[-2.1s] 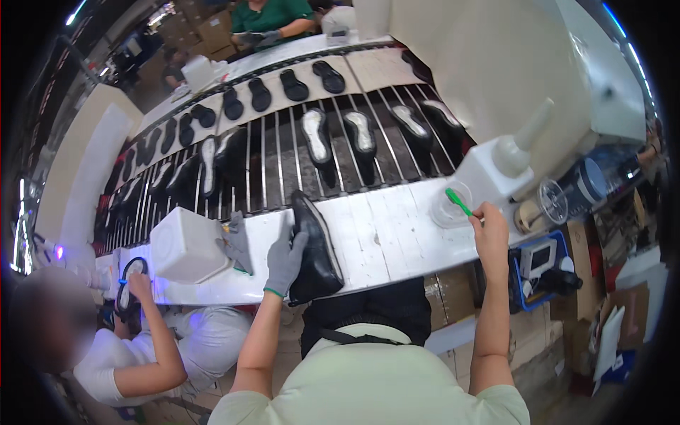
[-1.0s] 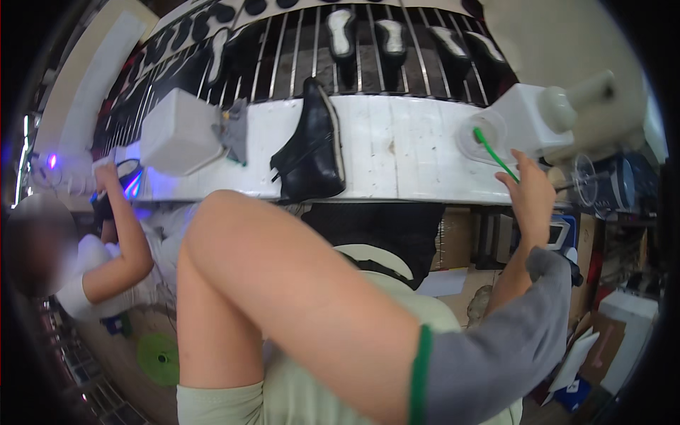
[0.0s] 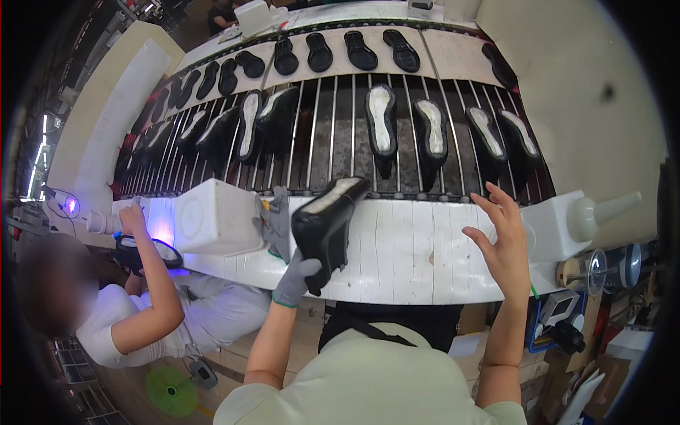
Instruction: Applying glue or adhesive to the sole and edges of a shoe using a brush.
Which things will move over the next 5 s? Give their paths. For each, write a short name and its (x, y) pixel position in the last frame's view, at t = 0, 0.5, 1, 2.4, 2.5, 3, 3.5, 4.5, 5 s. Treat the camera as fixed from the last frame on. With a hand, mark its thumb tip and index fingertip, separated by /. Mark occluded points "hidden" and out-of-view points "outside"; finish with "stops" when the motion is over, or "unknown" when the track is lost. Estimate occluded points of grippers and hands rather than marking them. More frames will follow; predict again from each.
green toothbrush: (532, 289) (532, 289) (532, 289) (517, 252) (508, 255) (446, 297) (456, 246) (440, 315) (456, 304)
black ankle boot: (327, 225) (316, 118) stops
black ankle boot: (430, 138) (430, 138) (434, 133) (407, 280) (413, 280) (417, 276) (416, 278) (416, 283) (428, 288)
left hand: (321, 265)/(326, 218) (329, 154)/(282, 138) (320, 169)/(280, 160) (381, 268)/(406, 264) (395, 285)/(399, 256) (426, 297)/(404, 277) (432, 304)/(407, 288) (426, 289)/(416, 264) (431, 312)/(446, 253)
right hand: (468, 231)/(479, 198) (461, 218)/(470, 186) (426, 146)/(455, 141) (516, 262)/(514, 259) (506, 260)/(503, 255) (445, 304)/(449, 295) (461, 257)/(463, 263) (443, 318)/(449, 311) (460, 306)/(468, 294)

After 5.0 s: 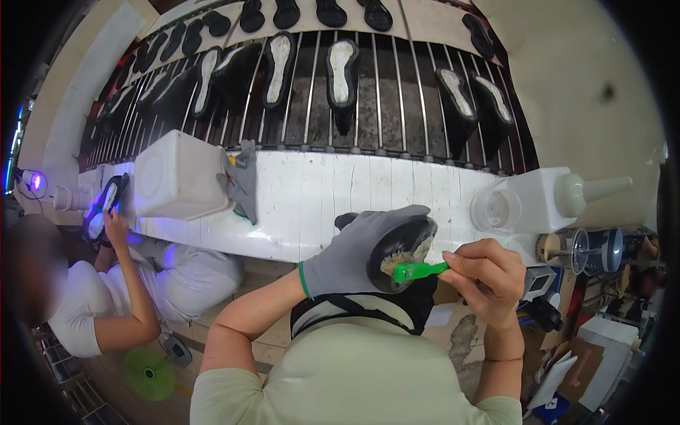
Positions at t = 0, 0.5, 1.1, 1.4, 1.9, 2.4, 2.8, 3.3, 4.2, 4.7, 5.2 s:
green toothbrush: (433, 270) (449, 196) (451, 223) (508, 224) (499, 226) (472, 238) (470, 211) (484, 169) (501, 154) (493, 200) (486, 214)
black ankle boot: (399, 251) (412, 214) (393, 197) (365, 183) (340, 222) (404, 223) (416, 228) (424, 221) (428, 230) (427, 229) (426, 215)
left hand: (404, 280)/(420, 212) (389, 243)/(417, 208) (370, 229)/(399, 185) (352, 197)/(362, 166) (316, 183)/(366, 201) (395, 191)/(404, 188) (412, 205)/(414, 186) (429, 246)/(412, 171) (425, 249)/(421, 185) (431, 228)/(423, 188) (427, 193)/(421, 184)
right hand: (438, 273)/(448, 258) (463, 203)/(474, 196) (476, 227)/(482, 216) (512, 235)/(517, 234) (503, 239)/(501, 236) (480, 242)/(482, 234) (475, 222)/(480, 213) (492, 183)/(494, 181) (509, 171)/(512, 172) (501, 209)/(506, 198) (495, 222)/(502, 214)

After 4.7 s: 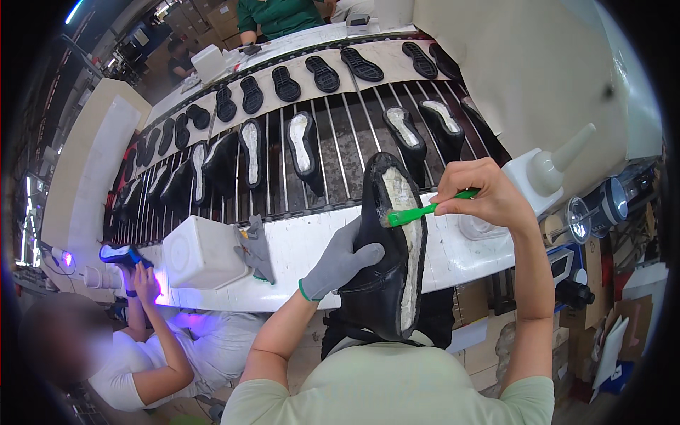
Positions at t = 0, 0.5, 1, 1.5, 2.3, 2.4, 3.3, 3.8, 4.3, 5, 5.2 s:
green toothbrush: (428, 209) (429, 223) (422, 246) (406, 160) (398, 237) (401, 231) (404, 205) (423, 235) (409, 197) (424, 211) (450, 259)
black ankle boot: (389, 251) (383, 240) (372, 233) (376, 232) (369, 262) (365, 261) (354, 232) (351, 226) (372, 231) (379, 231) (375, 235)
left hand: (385, 249)/(383, 220) (370, 223)/(378, 217) (355, 212)/(366, 206) (350, 208)/(366, 203) (364, 230)/(384, 230) (356, 235)/(381, 239) (325, 222)/(335, 203) (329, 219)/(325, 197) (359, 226)/(347, 200) (369, 223)/(362, 203) (364, 224)/(362, 204)
right hand: (438, 214)/(441, 203) (438, 227)/(445, 217) (432, 249)/(438, 239) (418, 169)/(421, 172) (411, 223)/(382, 175) (413, 221)/(387, 169) (417, 211)/(418, 212) (433, 234)/(437, 234) (418, 202)/(424, 199) (437, 217)/(442, 214) (460, 254)/(461, 247)

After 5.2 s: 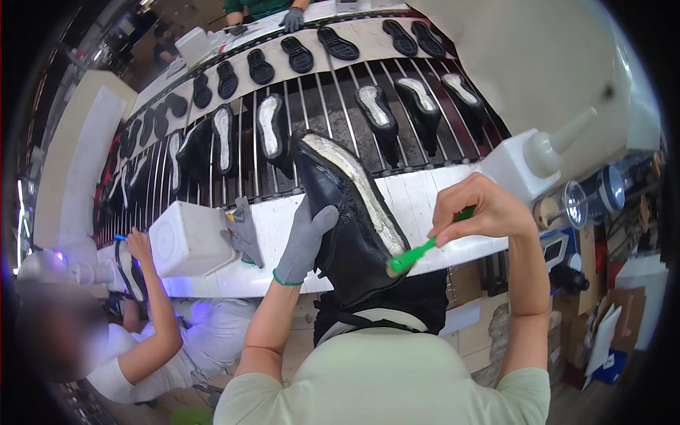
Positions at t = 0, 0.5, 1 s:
green toothbrush: (427, 245) (404, 159) (472, 185)
black ankle boot: (348, 219) (381, 230) (371, 224)
left hand: (335, 208)/(336, 186) (371, 230)/(370, 199) (346, 213)/(361, 197)
right hand: (438, 240)/(439, 233) (417, 167)/(419, 162) (485, 199)/(483, 194)

